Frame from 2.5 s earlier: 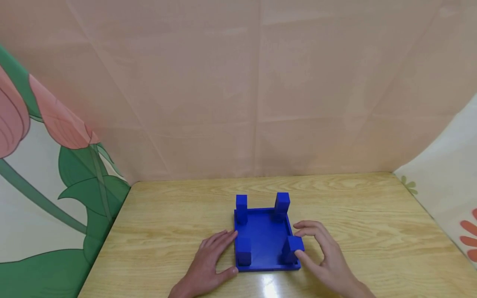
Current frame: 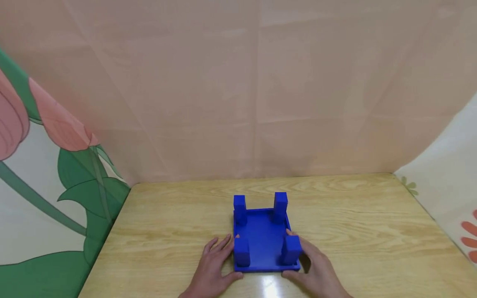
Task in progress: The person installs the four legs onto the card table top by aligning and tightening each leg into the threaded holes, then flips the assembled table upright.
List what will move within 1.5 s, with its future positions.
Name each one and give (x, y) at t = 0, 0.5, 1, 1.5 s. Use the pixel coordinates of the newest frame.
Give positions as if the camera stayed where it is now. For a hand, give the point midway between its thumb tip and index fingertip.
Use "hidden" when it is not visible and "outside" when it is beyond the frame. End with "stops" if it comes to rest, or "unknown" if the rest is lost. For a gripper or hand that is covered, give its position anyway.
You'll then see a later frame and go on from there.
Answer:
blue table leg: (291, 249) (293, 243) (293, 245) (299, 222)
left hand: (250, 256) (250, 252) (236, 244) (241, 240)
right hand: (292, 252) (297, 251) (304, 243) (314, 242)

